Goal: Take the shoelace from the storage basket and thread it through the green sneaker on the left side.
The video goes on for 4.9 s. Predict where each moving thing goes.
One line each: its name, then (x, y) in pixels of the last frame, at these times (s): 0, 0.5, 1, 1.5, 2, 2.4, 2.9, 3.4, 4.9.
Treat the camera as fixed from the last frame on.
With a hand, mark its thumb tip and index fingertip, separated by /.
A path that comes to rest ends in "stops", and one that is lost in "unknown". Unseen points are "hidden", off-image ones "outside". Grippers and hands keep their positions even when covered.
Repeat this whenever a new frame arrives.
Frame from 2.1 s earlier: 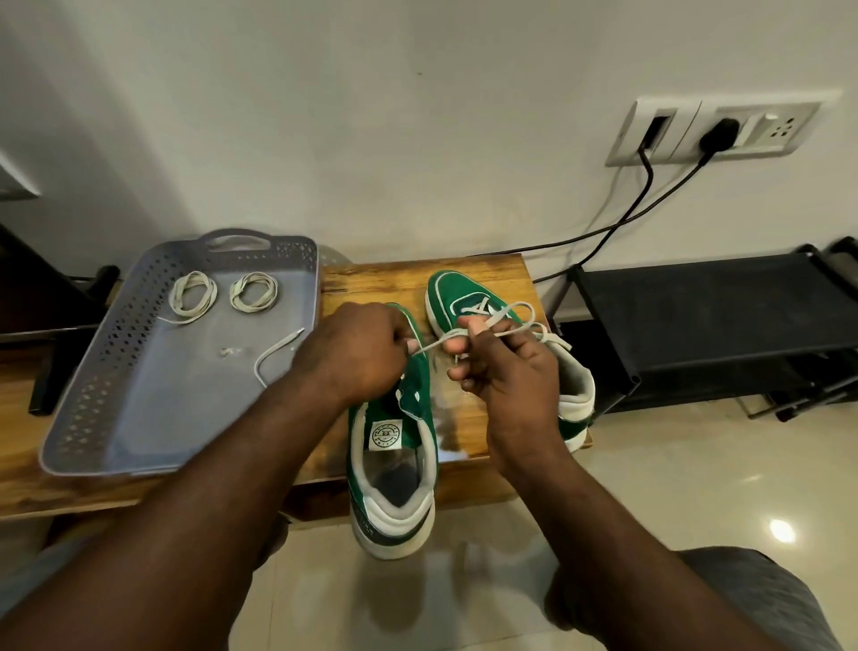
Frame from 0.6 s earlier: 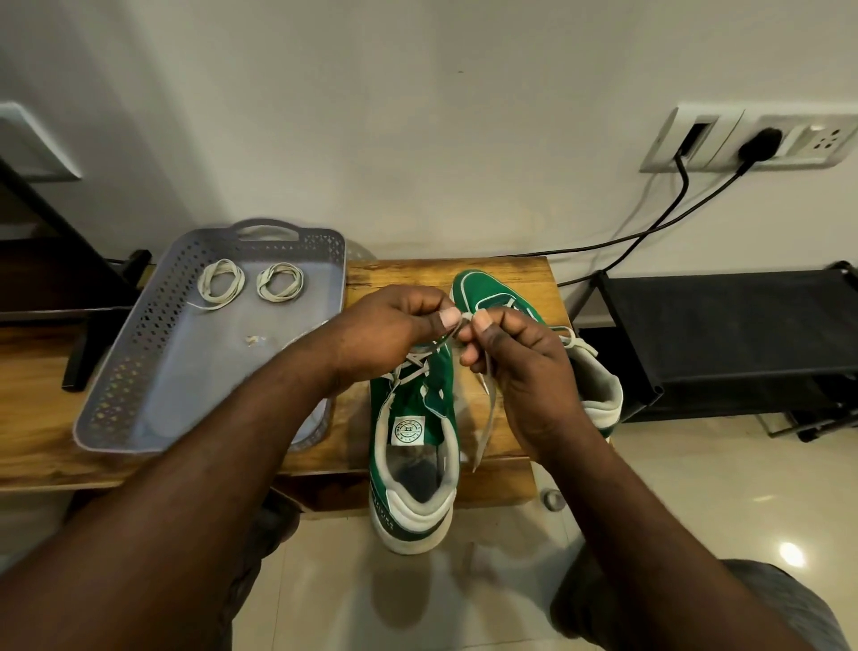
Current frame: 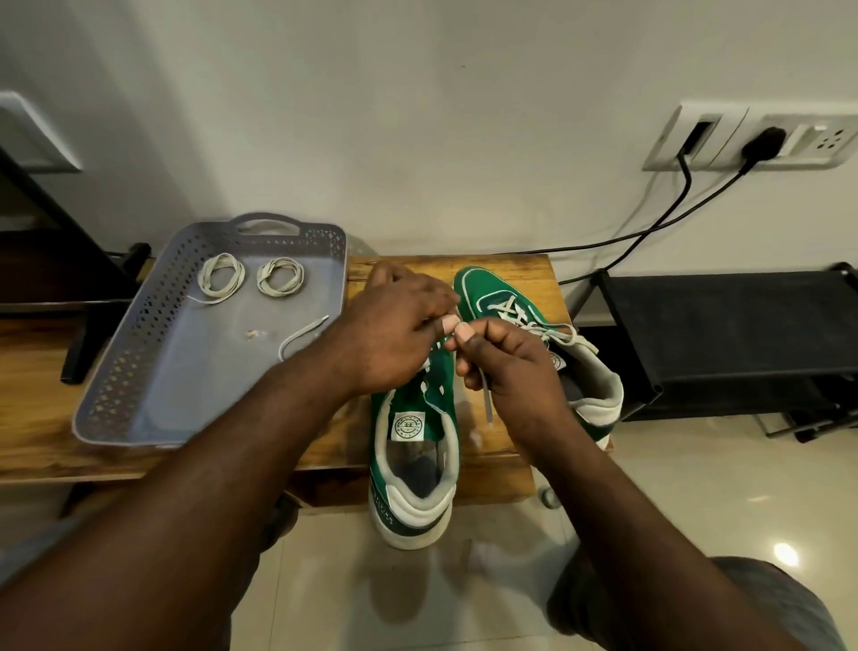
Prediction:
white shoelace: (453, 336) (430, 350) stops
left hand: (454, 316)/(465, 320) (441, 323)/(452, 336) (436, 330)/(431, 347) (426, 359)/(413, 367) (428, 365)/(426, 374) (433, 377)/(428, 383) (427, 367)/(427, 381) (427, 373)/(430, 383) (423, 361)/(428, 367)
right hand: (465, 332)/(448, 348) (457, 336)/(447, 353) (451, 338)/(441, 351) (442, 381)/(438, 366) (452, 385)/(452, 386) (456, 386)/(448, 379) (454, 388)/(445, 384) (453, 384)/(440, 380) (438, 389)/(428, 372)

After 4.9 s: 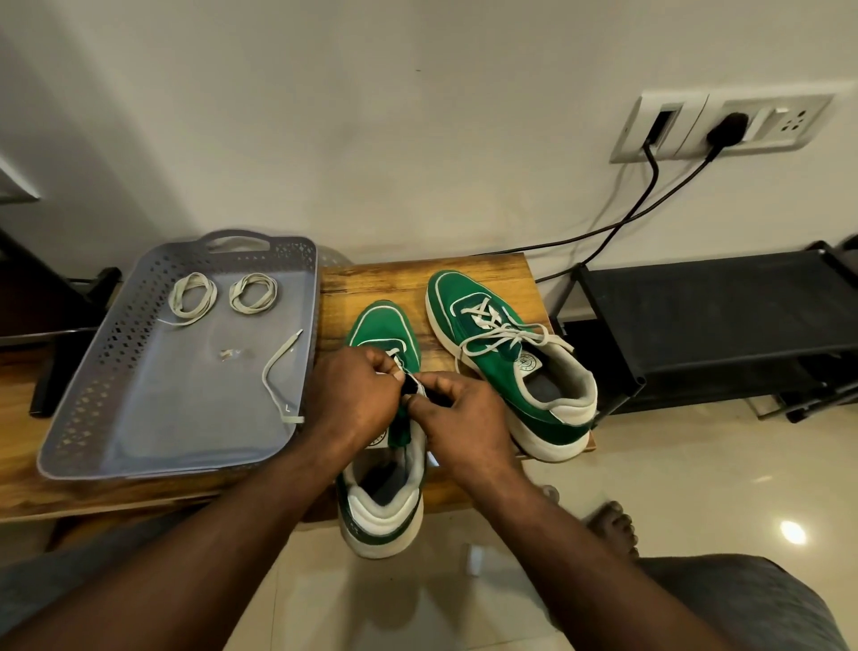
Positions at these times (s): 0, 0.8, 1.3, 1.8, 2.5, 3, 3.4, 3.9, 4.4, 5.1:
white shoelace: (399, 365) (392, 369) (399, 369) (401, 374) (422, 358) (416, 368) (426, 350) (430, 357) (433, 355) (473, 318)
left hand: (396, 371)/(402, 377) (387, 380)/(386, 391) (394, 378)/(393, 394) (401, 397)/(418, 374) (393, 383)/(416, 379) (390, 386)/(419, 383) (405, 387)/(420, 360) (404, 392)/(419, 353) (398, 388)/(417, 349) (475, 334)/(489, 326)
right hand: (412, 399)/(401, 382) (399, 401)/(407, 368) (426, 371)/(410, 369) (419, 367)/(414, 375) (459, 309)/(460, 332) (415, 355)/(421, 375) (426, 343)/(434, 348) (471, 322)/(465, 334) (418, 361)/(420, 356) (490, 296)/(478, 306)

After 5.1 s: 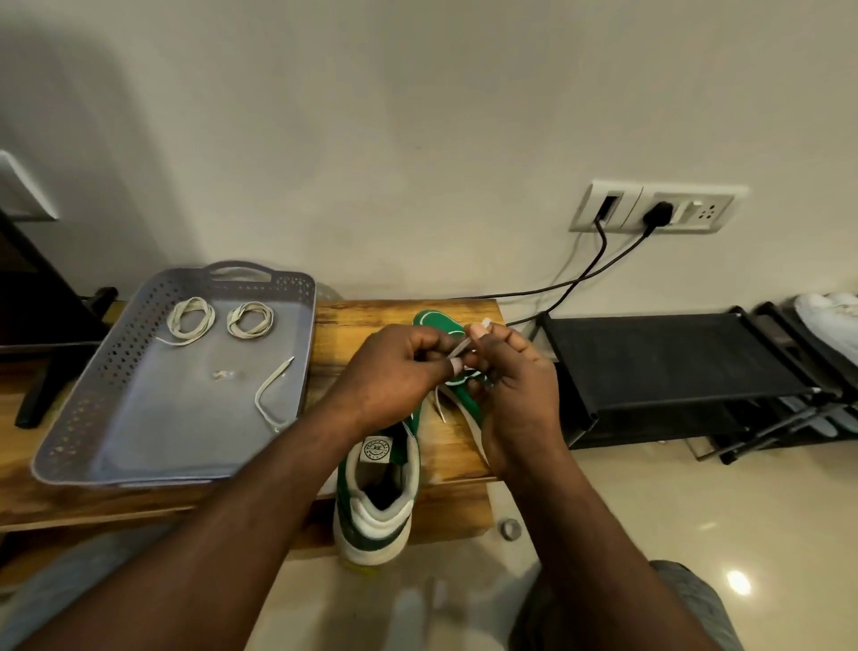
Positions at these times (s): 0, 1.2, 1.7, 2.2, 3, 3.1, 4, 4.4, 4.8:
white shoelace: (459, 349) (386, 395) (372, 395) (368, 405) (362, 396) (362, 391) (363, 395) (366, 392) (371, 396)
left hand: (460, 362)/(471, 356) (382, 398)/(367, 383) (352, 422)/(352, 426) (341, 420)/(341, 422) (341, 417)/(362, 381) (340, 416)/(363, 369) (355, 370)/(359, 383) (361, 396)/(357, 392) (358, 406)/(367, 403)
right hand: (474, 331)/(464, 339) (474, 331)/(465, 321) (377, 411)/(381, 408) (376, 417)/(368, 413) (370, 414)/(365, 408) (373, 414)/(364, 406) (373, 414)/(378, 395) (373, 413)/(370, 407) (377, 409)/(389, 395)

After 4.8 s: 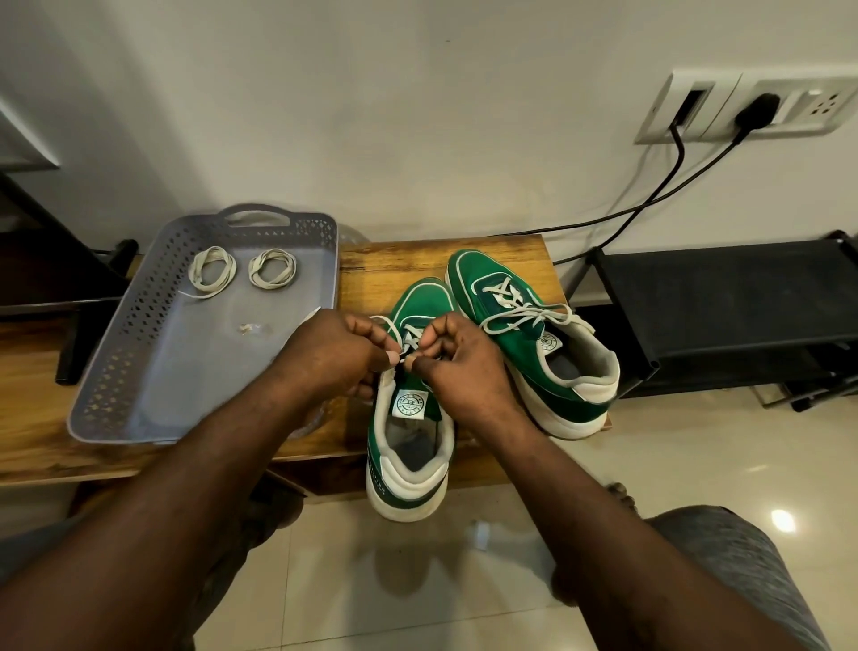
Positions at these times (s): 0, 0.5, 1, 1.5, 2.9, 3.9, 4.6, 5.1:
white shoelace: (404, 348) (405, 349) (405, 348) (406, 346) (374, 351) (400, 349) (396, 346) (399, 339)
left hand: (390, 359)/(399, 355) (387, 355)/(402, 355) (390, 359)/(401, 355) (399, 352)/(401, 352) (292, 316)/(283, 340) (388, 359)/(370, 365) (361, 337)/(353, 338) (383, 353)/(377, 357)
right hand: (411, 361)/(423, 346) (409, 370)/(419, 354) (406, 367)/(419, 357) (407, 370)/(422, 361) (405, 380)/(413, 341) (431, 369)/(440, 323) (423, 366)/(437, 340) (434, 360)/(437, 340)

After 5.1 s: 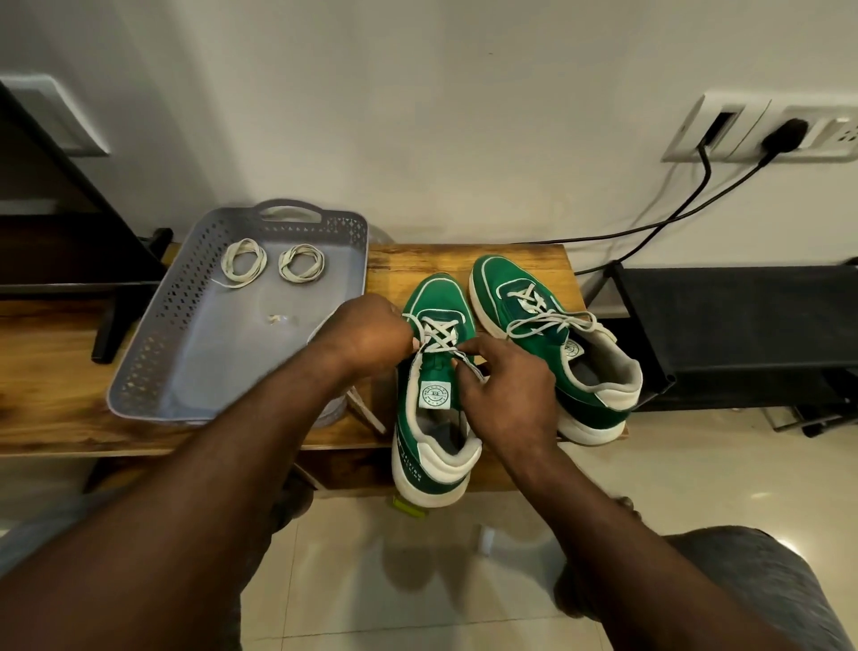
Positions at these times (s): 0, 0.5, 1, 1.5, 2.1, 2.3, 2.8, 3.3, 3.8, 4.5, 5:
white shoelace: (429, 337) (440, 342) (437, 340) (463, 328) (457, 340) (450, 333) (441, 326) (443, 335) (434, 317) (424, 339) (439, 337)
left hand: (412, 349)/(407, 352) (441, 333)/(435, 342) (475, 293)/(495, 278) (450, 329)/(458, 347) (465, 342)/(465, 348) (437, 332)/(437, 336) (401, 333)/(401, 339) (440, 293)/(446, 276) (408, 298)/(390, 309) (414, 318)/(421, 325) (439, 350)/(431, 364)
right hand: (461, 359)/(464, 340) (454, 359)/(459, 338) (432, 356)/(447, 333) (506, 314)/(493, 306) (470, 334)/(464, 342) (487, 322)/(474, 349) (524, 309)/(509, 331) (500, 314)/(487, 335) (492, 318)/(477, 336) (439, 364)/(453, 335) (467, 368)/(463, 351)

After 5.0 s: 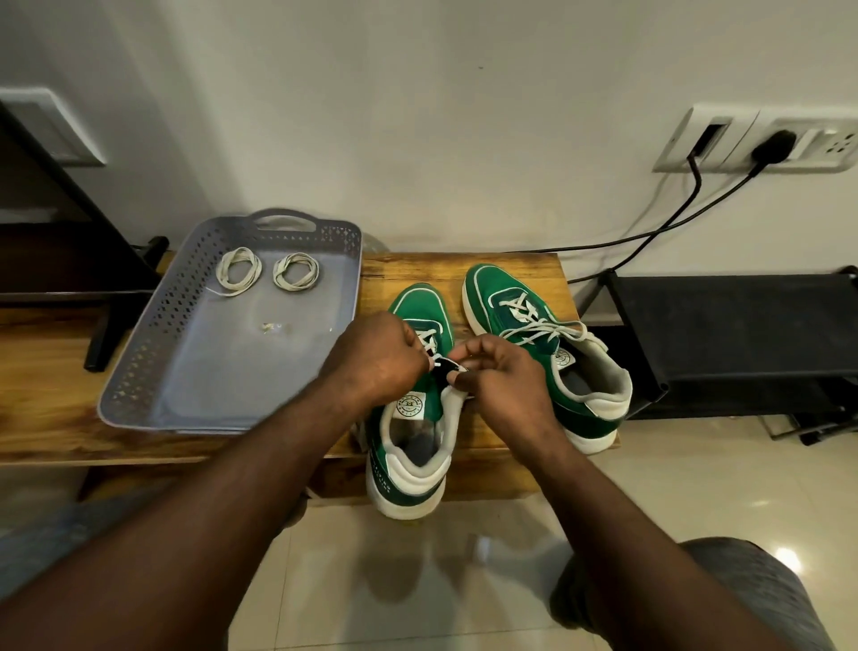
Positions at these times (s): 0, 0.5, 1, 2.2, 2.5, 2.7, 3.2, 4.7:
white shoelace: (429, 346) (431, 349) (424, 350) (424, 343) (431, 347) (436, 345) (465, 342) (456, 345)
left hand: (428, 359)/(420, 373) (426, 361)/(423, 377) (431, 360)/(426, 379) (429, 355)/(433, 366) (436, 354)/(438, 362) (451, 344)/(447, 343) (467, 360)/(459, 358) (453, 379)/(446, 339)
right hand: (456, 377)/(452, 360) (455, 380)/(450, 364) (445, 374)/(445, 357) (439, 340)/(442, 354) (448, 344)/(449, 349) (455, 348)/(453, 342) (495, 299)/(501, 313) (453, 349)/(455, 353)

